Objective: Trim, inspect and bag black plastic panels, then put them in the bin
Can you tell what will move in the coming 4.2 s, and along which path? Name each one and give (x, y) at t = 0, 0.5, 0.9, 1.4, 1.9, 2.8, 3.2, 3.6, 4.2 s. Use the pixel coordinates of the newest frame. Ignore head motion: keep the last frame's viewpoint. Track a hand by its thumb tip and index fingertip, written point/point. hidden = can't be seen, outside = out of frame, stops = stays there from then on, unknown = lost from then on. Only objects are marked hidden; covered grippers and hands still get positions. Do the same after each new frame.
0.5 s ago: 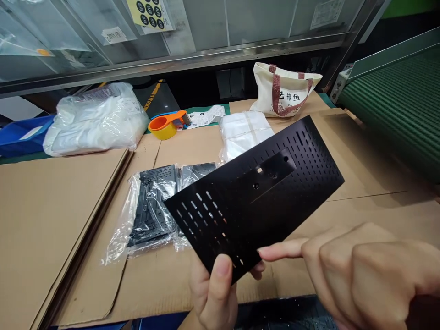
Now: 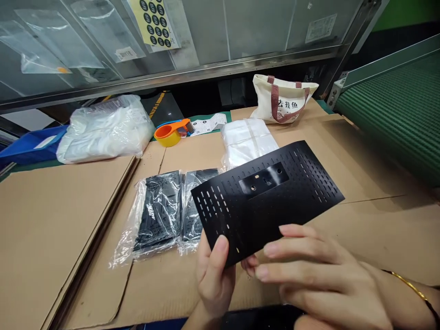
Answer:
black perforated plastic panel: (268, 202) (269, 179) (261, 190) (253, 198) (260, 200) (191, 234) (184, 229) (193, 238) (196, 242)
silver utility knife: (289, 220) (289, 220) (289, 220) (289, 220) (289, 220) (272, 218) (275, 211) (240, 198) (207, 177)
left hand: (222, 235)/(232, 228) (239, 190)/(236, 185) (231, 196)/(221, 180) (214, 197)/(203, 175) (202, 199)/(216, 177) (205, 204)/(214, 210) (202, 199)/(210, 210) (199, 201)/(210, 213) (202, 207)/(208, 214)
right hand: outside/(273, 295) (318, 165)/(300, 182) (300, 186)/(287, 186) (293, 209)/(283, 204) (289, 215)/(285, 212) (272, 219)/(276, 219) (271, 215)/(266, 204) (252, 201)/(225, 178) (229, 184)/(204, 159)

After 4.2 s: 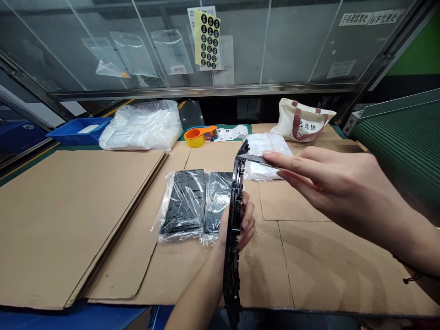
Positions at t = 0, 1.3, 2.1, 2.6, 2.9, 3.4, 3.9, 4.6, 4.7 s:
black perforated plastic panel: (235, 225) (273, 204) (335, 161) (322, 164) (320, 166) (312, 171) (299, 178) (333, 165) (316, 198)
silver utility knife: (275, 165) hidden (322, 233) stops
clear plastic bag: hidden hidden hidden hidden (274, 162) (264, 166) (261, 168) (272, 178) (271, 177)
left hand: (243, 196)/(244, 204) (220, 184)/(243, 178) (275, 172)/(282, 165) (267, 168)/(271, 171) (262, 166)/(267, 169) (270, 160)/(265, 161) (267, 153)/(263, 152) (265, 159)/(260, 175) (272, 163)/(266, 178)
right hand: (285, 174)/(265, 155) (317, 224)/(301, 218) (339, 185)/(337, 181) (337, 190)/(328, 187) (335, 191)/(325, 188) (329, 195)/(320, 191) (319, 197)/(314, 201) (362, 196)/(349, 191) (362, 218)/(344, 213)

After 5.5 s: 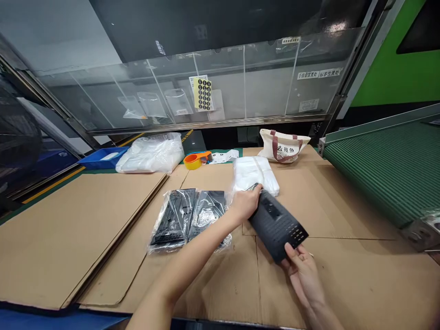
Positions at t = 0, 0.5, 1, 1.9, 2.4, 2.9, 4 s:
black perforated plastic panel: (276, 225) (250, 214) (238, 224) (204, 254) (169, 212) (176, 216) (171, 211)
clear plastic bag: (244, 191) (244, 207) (260, 211) (202, 248) (169, 214) (175, 218) (171, 210)
left hand: (256, 194)/(260, 186) (282, 226)/(288, 211) (253, 277)/(263, 257) (204, 249)/(213, 231) (166, 203)/(164, 207) (164, 209)/(160, 200) (190, 221)/(192, 205)
right hand: (284, 243)/(284, 240) (270, 246)/(270, 242) unknown

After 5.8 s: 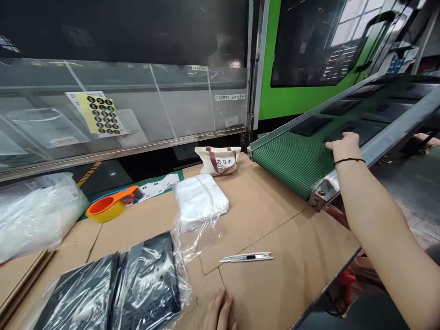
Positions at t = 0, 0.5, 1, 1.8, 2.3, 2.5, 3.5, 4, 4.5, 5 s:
black perforated plastic panel: (354, 132) (310, 159) (253, 194) (227, 239) (226, 239) (227, 238) (225, 239) (226, 234) (220, 241) (223, 230)

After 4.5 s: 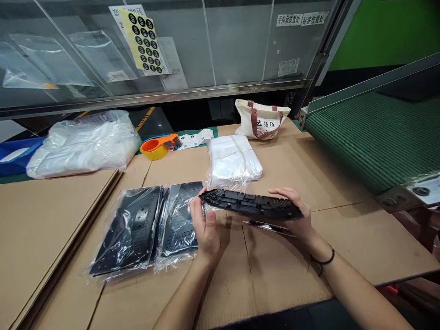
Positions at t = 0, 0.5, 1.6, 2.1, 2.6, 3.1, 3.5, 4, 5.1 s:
black perforated plastic panel: (251, 204) (256, 194) (280, 162) (284, 163) (288, 164) (285, 220) (276, 220) (281, 234) (267, 220)
clear plastic bag: (228, 183) (228, 183) (228, 183) (230, 188) (230, 185) (226, 188) (229, 184) (228, 192) (235, 190)
left hand: (209, 210)/(207, 189) (222, 208)/(209, 193) (231, 206)/(233, 195) (226, 205)/(230, 203) (232, 197)/(232, 201) (243, 201)/(239, 202) (220, 175)/(221, 179) (235, 188)/(241, 189) (267, 208)/(266, 192)
right hand: (272, 207)/(274, 192) (272, 206)/(304, 175) (287, 186)/(285, 181) unknown

